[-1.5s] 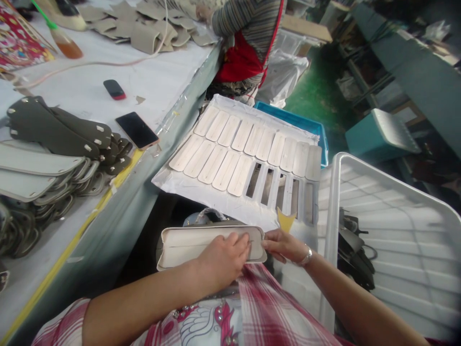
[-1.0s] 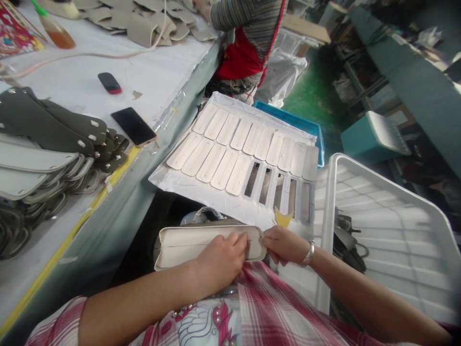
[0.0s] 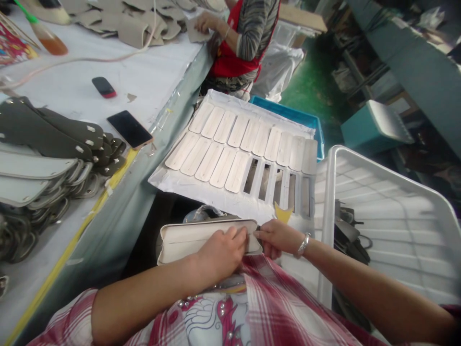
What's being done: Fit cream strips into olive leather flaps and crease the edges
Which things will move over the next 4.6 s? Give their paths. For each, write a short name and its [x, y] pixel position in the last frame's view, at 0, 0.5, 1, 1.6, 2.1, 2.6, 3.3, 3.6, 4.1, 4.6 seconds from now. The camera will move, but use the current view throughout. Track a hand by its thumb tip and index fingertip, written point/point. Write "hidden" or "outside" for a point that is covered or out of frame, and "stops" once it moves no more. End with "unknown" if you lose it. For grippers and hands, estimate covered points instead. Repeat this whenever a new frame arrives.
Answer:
olive leather bag piece with cream strip: [207, 240] [213, 245] [215, 252] [216, 249] [223, 252] [222, 253] [216, 250] [215, 253] [211, 252] [215, 252]
left hand: [244, 256]/[249, 241] [269, 300]/[257, 245] [158, 253]/[152, 245] [191, 244]/[198, 216] [237, 236]/[242, 233] [229, 240]/[240, 230] [205, 235]/[219, 229] [196, 240]/[214, 229] [167, 241]/[186, 234] [160, 251]/[177, 236]
right hand: [250, 236]/[266, 245] [249, 244]/[266, 251] [251, 246]/[268, 251] [259, 238]/[261, 227] [252, 230]/[248, 231] [254, 231]/[254, 238] [241, 229]/[230, 222] [224, 232]/[214, 229] [195, 233]/[183, 233] [188, 235]/[179, 235]

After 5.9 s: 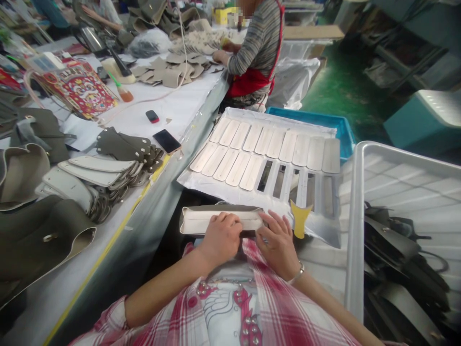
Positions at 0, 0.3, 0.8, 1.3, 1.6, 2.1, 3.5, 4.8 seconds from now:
olive leather bag piece with cream strip: [223, 220] [223, 221] [221, 219] [219, 220] [219, 219] [214, 218] [214, 216] [225, 218]
left hand: [238, 232]/[239, 234] [237, 231]/[238, 232] [234, 228]/[235, 226] [219, 226]/[217, 231] [218, 224]/[216, 227] [194, 226]/[193, 224] [177, 223]/[178, 227] [251, 240]/[254, 206]
right hand: [259, 232]/[259, 237] [256, 231]/[267, 244] [244, 228]/[238, 243] [234, 227]/[228, 240] [227, 226]/[219, 240] [217, 225]/[210, 239] [186, 220]/[179, 239] unknown

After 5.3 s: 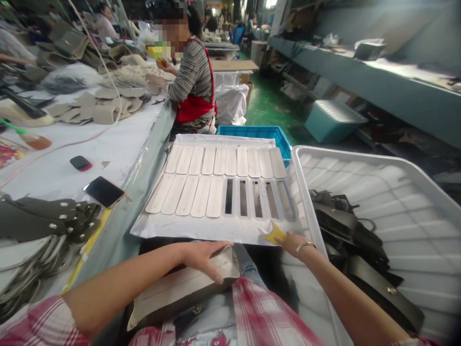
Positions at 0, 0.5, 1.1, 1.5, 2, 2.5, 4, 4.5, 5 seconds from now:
olive leather bag piece with cream strip: [184, 287] [186, 276] [186, 281] [185, 286] [186, 285] stops
yellow plastic scraper tool: [277, 236] [256, 234] [231, 238] [235, 241] [236, 244] [239, 244] [260, 256] [261, 273] [262, 293]
left hand: [219, 283]/[232, 243] [221, 229]/[236, 252] [216, 225]/[232, 251] [217, 239]/[228, 242] [217, 242]/[230, 245] [218, 241]/[232, 248] [224, 251]/[227, 250] [228, 267]/[224, 246] [232, 283]/[231, 241]
right hand: [276, 238]/[285, 239] [254, 224]/[257, 232] [220, 232]/[231, 239] [221, 236]/[231, 243] [222, 240]/[231, 246] [223, 243]/[231, 246] [247, 235]/[252, 255] unknown

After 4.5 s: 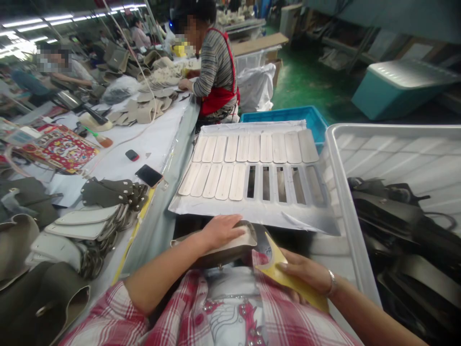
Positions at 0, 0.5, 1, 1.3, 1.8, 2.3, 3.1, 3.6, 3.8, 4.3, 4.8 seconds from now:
olive leather bag piece with cream strip: [215, 245] [214, 246] [211, 243] [210, 245] [209, 243] [212, 245] [211, 241] [210, 242] [199, 248] [200, 244] [206, 240]
yellow plastic scraper tool: [276, 238] [274, 251] [263, 243] [262, 244] [261, 244] [262, 254] [258, 212] [229, 224] [215, 230] [183, 227] [165, 228]
left hand: [246, 234]/[243, 219] [250, 249]/[249, 213] [245, 246]/[247, 213] [240, 248]/[245, 214] [236, 246]/[245, 215] [241, 252]/[241, 216] [241, 252]/[235, 222] [234, 258]/[226, 226] [153, 257]/[154, 238] [166, 247]/[175, 233] [160, 250]/[180, 249]

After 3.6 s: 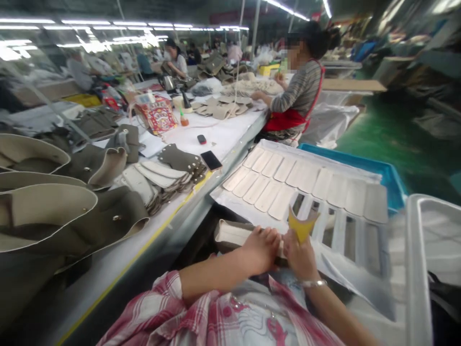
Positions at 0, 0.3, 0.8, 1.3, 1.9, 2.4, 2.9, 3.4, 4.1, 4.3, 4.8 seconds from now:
olive leather bag piece with cream strip: [254, 240] [250, 239] [252, 236] [252, 236] [256, 239] [253, 238] [250, 234] [246, 234] [247, 236] [249, 237] [253, 237]
yellow plastic scraper tool: [290, 233] [273, 231] [234, 214] [219, 208] [218, 211] [225, 211] [234, 220] [259, 225] [259, 227] [259, 230] [266, 231]
left hand: [279, 266]/[280, 234] [213, 224]/[213, 210] [219, 223]/[224, 216] [208, 222]/[219, 231] [211, 226]/[220, 234] [214, 221]/[222, 228] [219, 217]/[226, 215] [216, 218]/[225, 216] [220, 222]/[228, 217] [222, 223]/[227, 216] [223, 224]/[231, 218]

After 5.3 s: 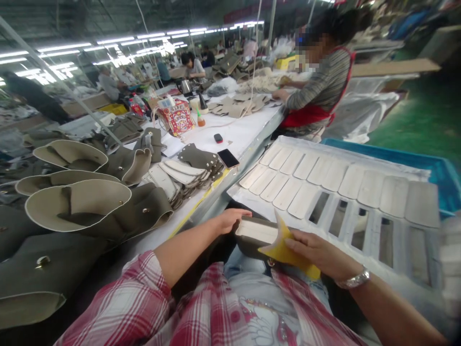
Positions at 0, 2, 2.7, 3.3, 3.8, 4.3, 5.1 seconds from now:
olive leather bag piece with cream strip: [274, 242] [271, 237] [282, 236] [284, 240] [284, 238] [279, 240] [269, 235]
yellow plastic scraper tool: [290, 251] [233, 255] [244, 249] [241, 254] [243, 251] [288, 262] [248, 191]
left hand: [246, 219]/[252, 215] [226, 211]/[242, 214] [238, 210]/[247, 215] [250, 216]/[249, 212] [257, 218]/[248, 221] [235, 222]/[240, 217] [235, 215]/[240, 215]
right hand: [286, 239]/[282, 246] [231, 241]/[230, 252] [242, 238]/[240, 251] [241, 239]/[239, 247] [242, 239]/[242, 245] [284, 248]/[281, 254] [238, 189]/[241, 185]

